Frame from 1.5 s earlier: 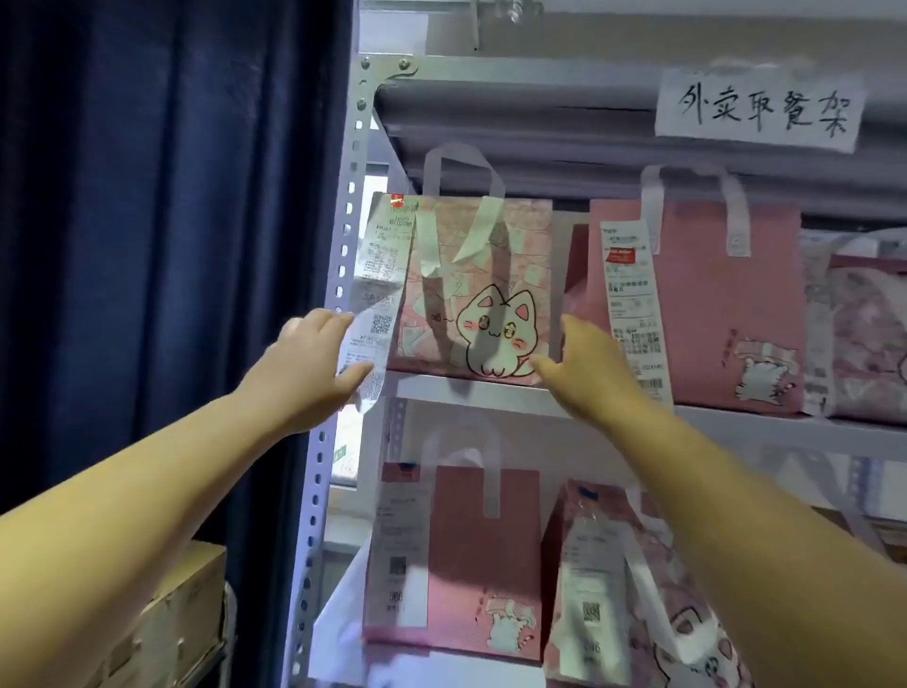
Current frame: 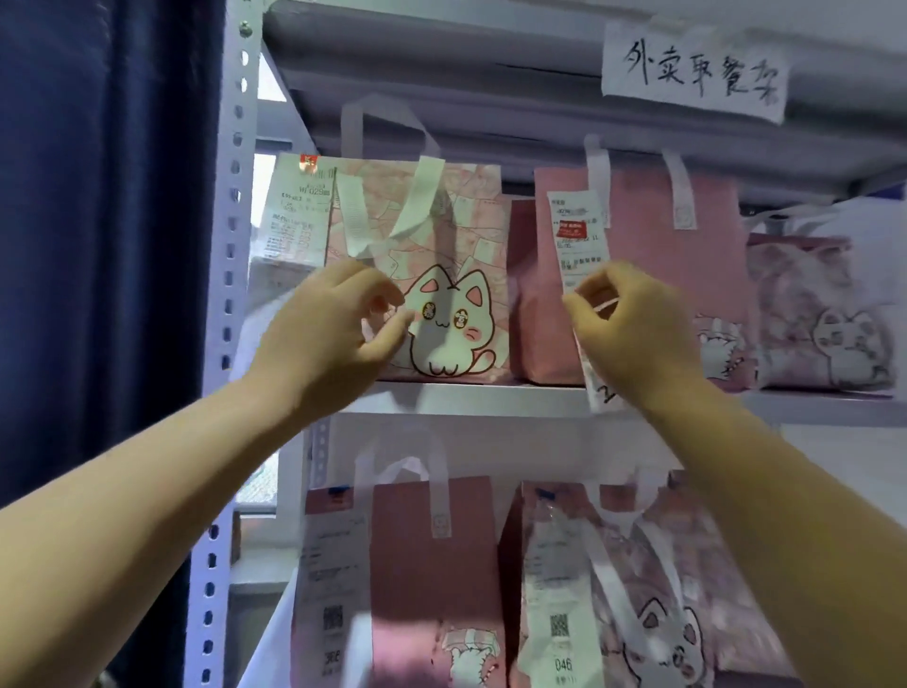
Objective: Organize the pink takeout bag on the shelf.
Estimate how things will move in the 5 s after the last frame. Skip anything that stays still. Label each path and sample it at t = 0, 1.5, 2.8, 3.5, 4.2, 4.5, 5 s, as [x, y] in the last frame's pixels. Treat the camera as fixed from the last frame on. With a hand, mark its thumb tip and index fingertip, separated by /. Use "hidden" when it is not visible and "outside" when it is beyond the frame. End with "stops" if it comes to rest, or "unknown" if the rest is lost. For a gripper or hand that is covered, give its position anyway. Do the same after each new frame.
plain pink takeout bag: [645, 262] [666, 282] [678, 286] stops
small pink patterned cat takeout bag: [819, 315] [819, 315] [819, 315] [767, 315] [732, 310] stops
left hand: [412, 306]/[400, 305] [580, 325]/[566, 311] [792, 339]/[820, 350] [734, 350]/[757, 351] [840, 336]/[837, 309] [895, 446]/[876, 429] outside
right hand: [568, 288]/[576, 295] [759, 340]/[772, 324] [898, 353]/[902, 322] [887, 351]/[878, 342] outside outside [742, 668]/[704, 632]

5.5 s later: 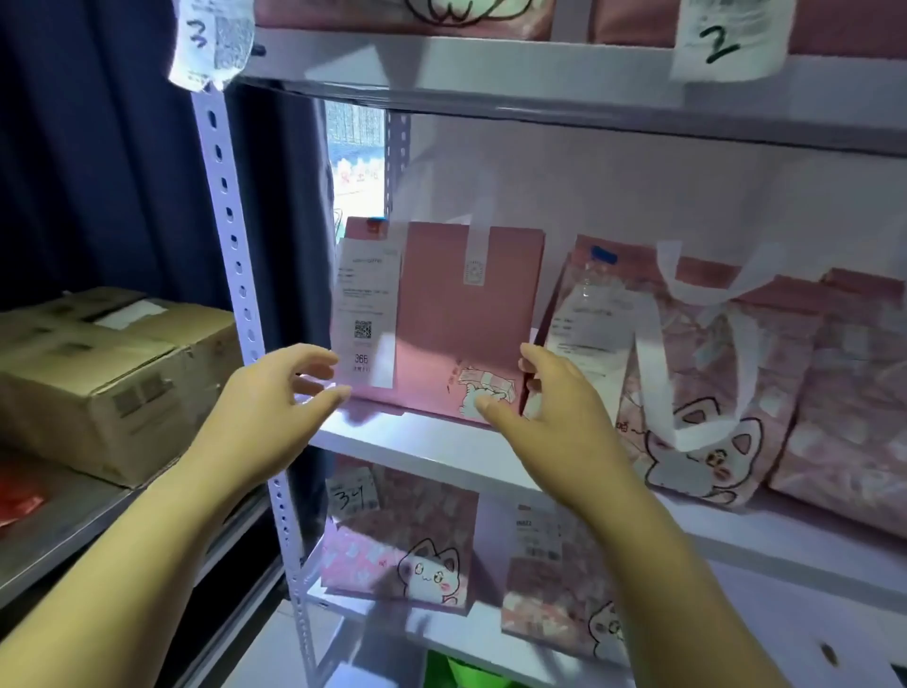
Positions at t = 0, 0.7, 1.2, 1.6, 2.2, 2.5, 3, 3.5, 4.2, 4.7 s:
plain pink takeout bag: [439, 319] [435, 314] [428, 312] [422, 312] [422, 312] [422, 312] [422, 312] [422, 312] hidden hidden
pink patterned cat takeout bag with receipt 046: [680, 376] [680, 376] [680, 376] [680, 376] [680, 376] [680, 376] [659, 365] [649, 364] stops
pink patterned takeout bag with long receipt: [857, 397] [857, 397] [857, 397] [857, 397] [857, 397] [857, 397] [857, 397] [857, 397] [857, 397] [890, 400]
left hand: [352, 388]/[344, 363] [347, 360]/[351, 313] [347, 346]/[337, 303] [378, 338]/[380, 314] [542, 391]/[533, 359] [551, 397]/[537, 367] [540, 405]/[549, 370] [624, 409]/[619, 389] [865, 510]/[832, 470] [850, 477]/[818, 428]
right hand: [477, 393]/[520, 332] [449, 355]/[513, 321] [450, 347]/[518, 318] [491, 371]/[523, 354] [734, 448]/[784, 429] [744, 463]/[791, 439] [728, 459]/[747, 447] [839, 503]/[852, 482] outside outside

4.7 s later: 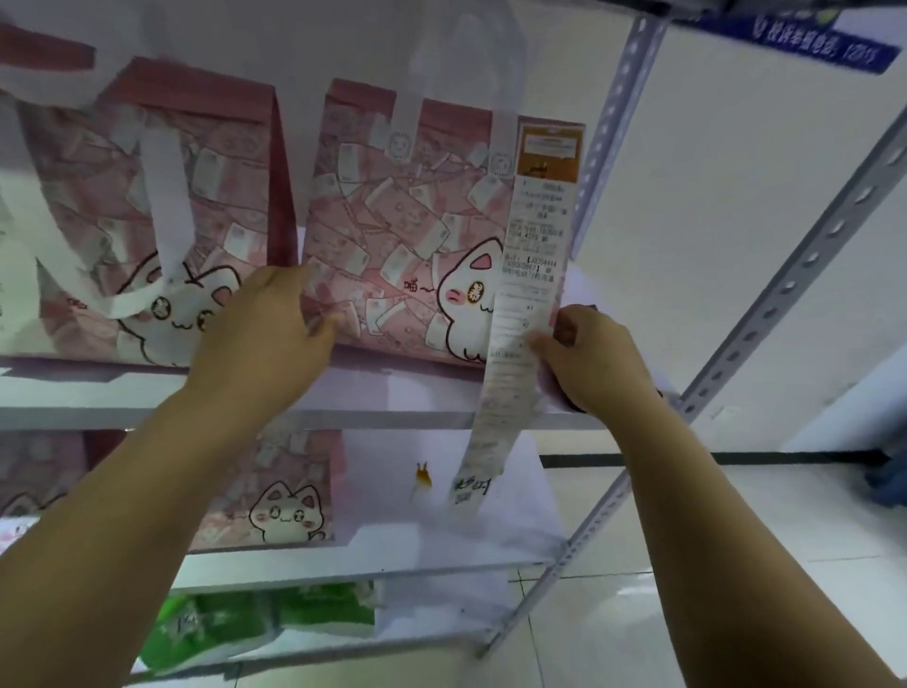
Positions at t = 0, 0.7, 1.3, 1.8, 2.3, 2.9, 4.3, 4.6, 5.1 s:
pink patterned takeout bag with long receipt: [437, 234] [445, 235] [511, 309] outside outside outside outside outside outside
left hand: [337, 310]/[319, 266] [326, 312]/[315, 287] [312, 405]/[294, 351] [808, 658]/[808, 615] outside outside outside outside outside
right hand: [534, 329]/[545, 344] [554, 330]/[559, 348] [671, 487]/[664, 495] outside outside outside outside outside outside

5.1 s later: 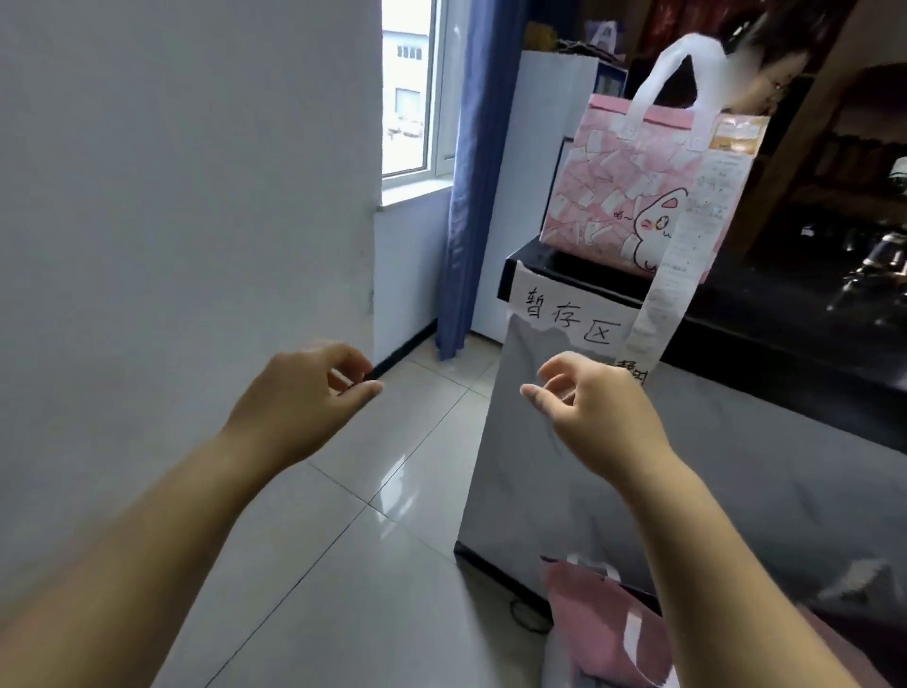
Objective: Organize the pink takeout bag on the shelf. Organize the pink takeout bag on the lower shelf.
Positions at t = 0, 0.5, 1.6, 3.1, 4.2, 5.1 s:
left hand: [382, 381]/[371, 373] outside unknown
right hand: [521, 384]/[536, 375] outside/[266, 630] unknown

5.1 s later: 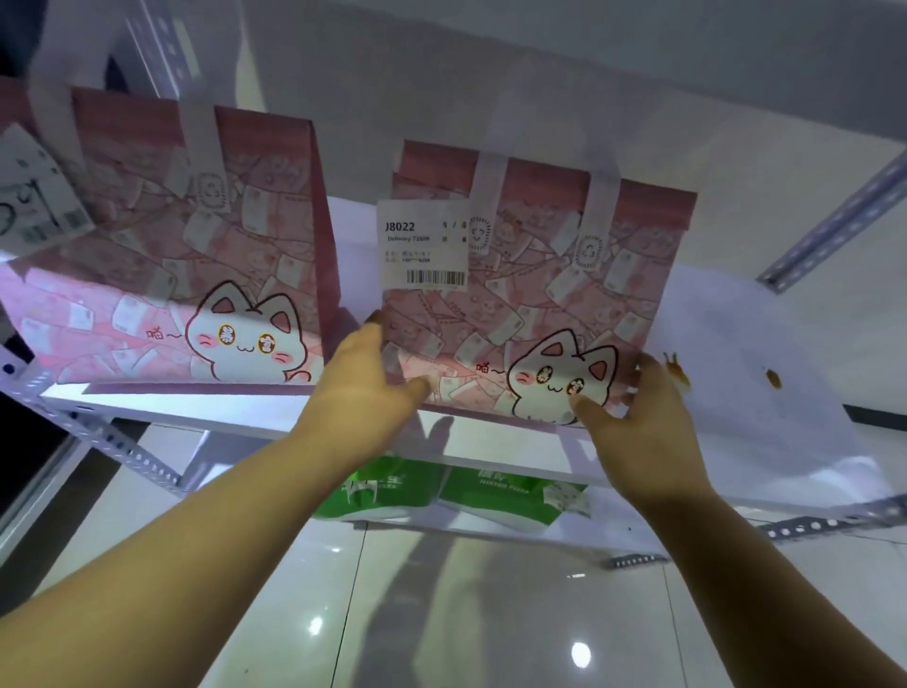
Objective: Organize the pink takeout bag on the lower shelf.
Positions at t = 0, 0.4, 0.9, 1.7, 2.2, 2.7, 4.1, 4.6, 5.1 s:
pink patterned cat takeout bag labeled J8022: [527, 291] [529, 291] [544, 383] stops
green pizza takeout bag: [510, 496] [510, 496] [510, 496] [510, 496] [510, 496] [510, 496] [515, 473] [522, 499] [522, 499]
left hand: [431, 372]/[406, 332] [431, 370]/[405, 323] [385, 488]/[367, 453] [326, 533]/[310, 509] [336, 525]/[324, 489] [332, 523]/[309, 484] [479, 518]/[469, 488] [489, 548]/[486, 506] [647, 594]/[617, 522]
right hand: [570, 394]/[603, 356] [575, 402]/[601, 361] [548, 483]/[571, 447] [413, 536]/[433, 504] [404, 518]/[425, 479] [412, 517]/[431, 485] [532, 543]/[546, 511] [534, 554]/[544, 532] [712, 592]/[707, 538]

